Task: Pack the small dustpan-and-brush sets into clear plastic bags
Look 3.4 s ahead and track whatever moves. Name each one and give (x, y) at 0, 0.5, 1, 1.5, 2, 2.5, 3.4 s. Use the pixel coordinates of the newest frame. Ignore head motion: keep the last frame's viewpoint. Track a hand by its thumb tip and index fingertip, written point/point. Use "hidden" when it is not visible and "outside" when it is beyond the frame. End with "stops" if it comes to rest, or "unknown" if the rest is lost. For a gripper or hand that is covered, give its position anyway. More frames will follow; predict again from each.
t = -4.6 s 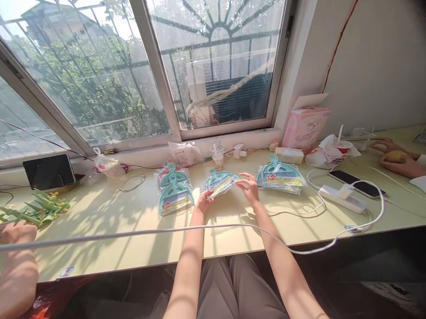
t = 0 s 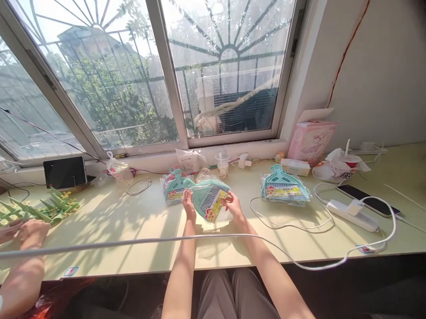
teal dustpan: (209, 198) (209, 203) (223, 188) (219, 186) (234, 191) (209, 193) (226, 209)
small teal brush: (209, 198) (210, 203) (224, 188) (220, 188) (234, 193) (243, 192) (277, 225)
yellow label card: (216, 206) (217, 207) (229, 196) (231, 204) (232, 210) (255, 222) (255, 222)
clear plastic bag: (210, 198) (205, 199) (179, 202) (178, 213) stops
left hand: (189, 190)/(190, 187) (199, 192)/(193, 185) (170, 187)/(148, 190) (207, 185)/(208, 182) (232, 200)/(231, 190) (195, 191)/(201, 191) (215, 201)/(214, 200)
right hand: (220, 200)/(223, 195) (222, 200)/(222, 195) (235, 192)/(236, 191) (236, 201)/(236, 191) (230, 193)/(230, 190) (237, 187)/(238, 189) (275, 208)/(277, 213)

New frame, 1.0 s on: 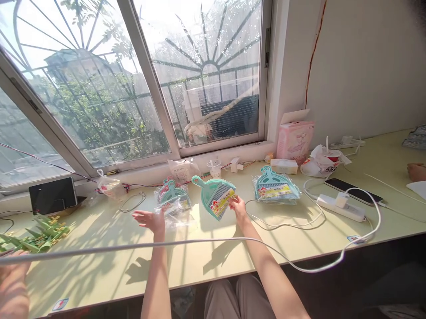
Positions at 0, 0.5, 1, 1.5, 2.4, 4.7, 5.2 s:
teal dustpan: (216, 196) (211, 194) (227, 198) (203, 202) (222, 217) (223, 216) (222, 209)
small teal brush: (216, 196) (213, 196) (228, 199) (235, 198) (272, 227) hidden (222, 211)
yellow label card: (223, 203) (227, 211) (228, 217) (250, 226) stops
clear plastic bag: (173, 215) (172, 227) stops
left hand: (162, 201)/(140, 207) (199, 195)/(201, 191) (225, 207)/(224, 197) (189, 202)/(195, 201) (210, 210)/(209, 209) (217, 206)/(217, 205) (216, 204)/(215, 205)
right hand: (227, 199)/(229, 198) (231, 208)/(230, 197) (223, 201)/(223, 196) (229, 193)/(231, 195) (269, 210)/(271, 215) unknown

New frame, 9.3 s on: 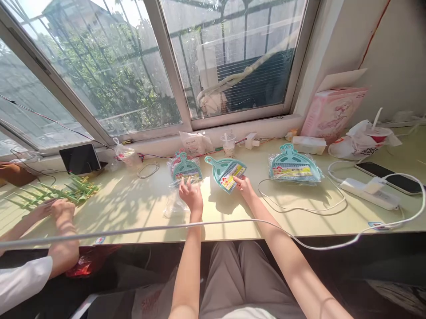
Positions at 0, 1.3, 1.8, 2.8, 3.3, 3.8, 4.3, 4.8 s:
teal dustpan: (226, 172) (219, 179) (220, 179) (222, 171) (212, 180) (210, 186) (224, 169) (226, 169)
small teal brush: (226, 172) (219, 179) (220, 179) (222, 171) (212, 180) (211, 186) (224, 169) (226, 169)
yellow label card: (232, 177) (225, 182) (224, 184) (229, 179) (222, 185) (222, 190) (231, 177) (233, 177)
clear plastic bag: (178, 198) (190, 177) (200, 174) (216, 165) (206, 178) (208, 186) (225, 171) (228, 171)
left hand: (196, 187)/(189, 179) (192, 188)/(195, 179) (209, 185)/(215, 176) (197, 168)/(209, 165) (209, 169)/(222, 160) unknown
right hand: (231, 175)/(233, 174) (222, 182)/(225, 179) (221, 183)/(224, 180) (227, 176)/(234, 167) (221, 183)/(230, 163) (220, 187)/(225, 164) (231, 176)/(243, 165) (236, 174)/(240, 165)

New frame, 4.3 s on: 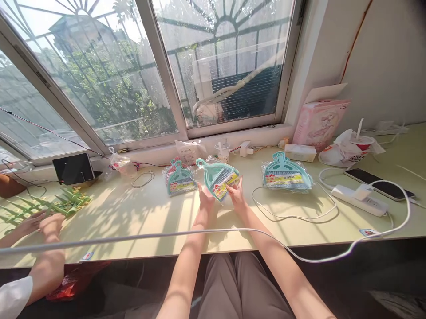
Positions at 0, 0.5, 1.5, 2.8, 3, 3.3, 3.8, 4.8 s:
teal dustpan: (219, 178) (222, 177) (220, 176) (214, 184) (214, 185) (221, 188) (211, 184) (220, 186)
small teal brush: (219, 178) (222, 177) (220, 176) (214, 184) (214, 185) (221, 188) (211, 184) (220, 186)
yellow label card: (226, 185) (228, 186) (226, 183) (217, 192) (215, 193) (223, 197) (214, 189) (221, 196)
clear plastic bag: (219, 180) (222, 179) (221, 178) (215, 187) (214, 187) (222, 191) (212, 186) (221, 189)
left hand: (208, 178)/(218, 178) (223, 187)/(215, 183) (222, 187)/(214, 183) (207, 193)/(205, 190) (209, 195)/(208, 192) (217, 201)/(215, 194) (209, 195)/(206, 193) (215, 202)/(214, 197)
right hand: (226, 185)/(238, 173) (231, 182)/(236, 174) (225, 186)/(244, 177) (230, 188)/(226, 184) (226, 186)/(228, 188) (226, 182)/(228, 185) (225, 193)/(227, 184) (228, 186)/(228, 181)

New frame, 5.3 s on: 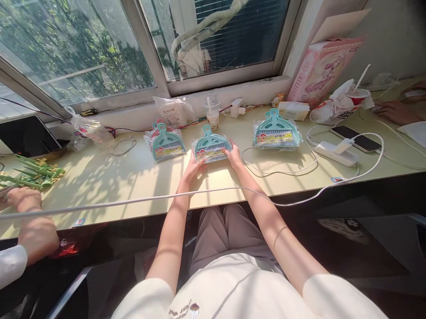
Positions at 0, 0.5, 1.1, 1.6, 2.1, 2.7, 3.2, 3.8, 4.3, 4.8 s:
teal dustpan: (212, 146) (207, 141) (279, 128) (276, 141) (276, 156) stops
small teal brush: (212, 146) (207, 141) (279, 128) (275, 142) (275, 157) stops
yellow label card: (214, 155) (208, 151) (275, 139) (273, 154) (274, 166) stops
clear plastic bag: (213, 149) (207, 144) (277, 132) (275, 145) (275, 160) stops
teal dustpan-and-brush set with label: (166, 142) (166, 142) (166, 142) (166, 144) (170, 151) (174, 160) (193, 141) (196, 146) (199, 147) (209, 140)
clear plastic bag: (167, 144) (167, 144) (167, 144) (167, 147) (171, 153) (174, 163) (194, 144) (196, 148) (197, 146) (167, 141)
left hand: (209, 160)/(202, 148) (199, 150)/(193, 146) (185, 152)/(188, 152) (163, 159)/(152, 158) (160, 158)/(151, 160) (167, 169)/(167, 166) (186, 150)/(184, 146) (192, 156)/(195, 152) (179, 148)/(189, 150) (162, 150)/(169, 146)
right hand: (218, 144)/(224, 136) (214, 148)/(217, 141) (288, 136)/(295, 133) (287, 154)/(298, 144) (270, 184)/(275, 170) (235, 214)/(225, 214) (196, 152)/(200, 156) (209, 146)/(211, 142) (206, 149)/(208, 147) (215, 144)/(215, 143)

